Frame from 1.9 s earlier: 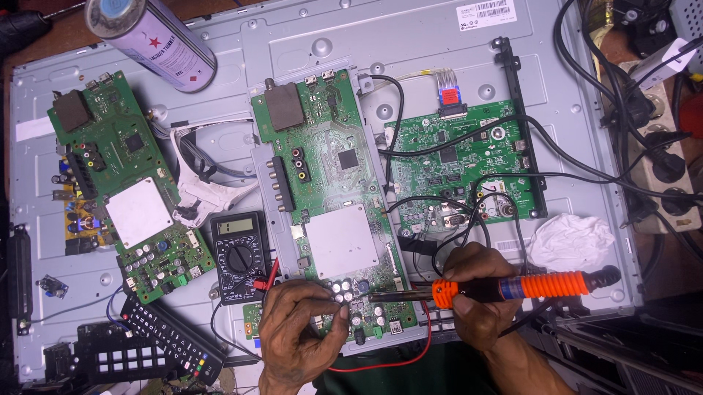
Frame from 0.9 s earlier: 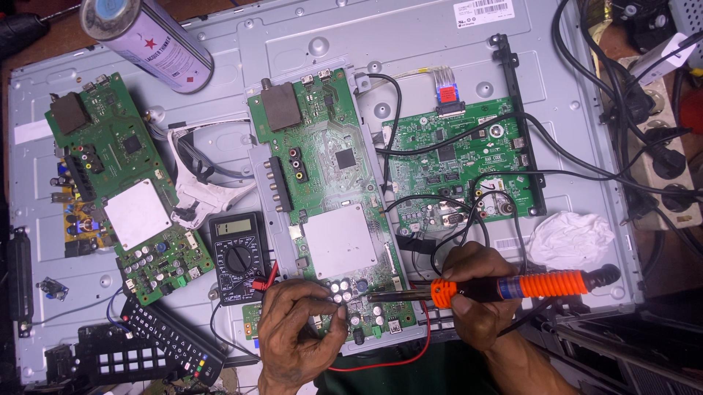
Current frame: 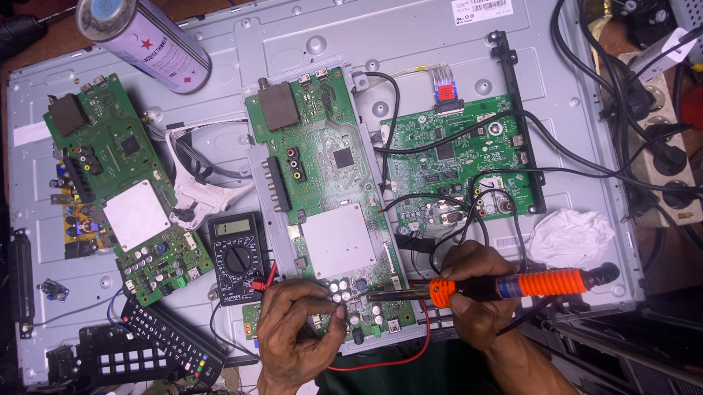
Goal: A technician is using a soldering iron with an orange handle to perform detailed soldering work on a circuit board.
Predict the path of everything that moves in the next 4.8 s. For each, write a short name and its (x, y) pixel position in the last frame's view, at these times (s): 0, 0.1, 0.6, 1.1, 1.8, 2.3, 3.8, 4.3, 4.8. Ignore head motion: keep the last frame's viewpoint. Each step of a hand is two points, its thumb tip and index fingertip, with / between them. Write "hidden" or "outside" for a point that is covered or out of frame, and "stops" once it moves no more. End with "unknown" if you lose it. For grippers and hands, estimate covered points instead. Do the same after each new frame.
left hand: (339, 306)/(333, 309) (340, 305)/(334, 309) (339, 307)/(333, 309) (338, 306)/(331, 309) (324, 325)/(345, 309) (333, 341)/(352, 304) stops

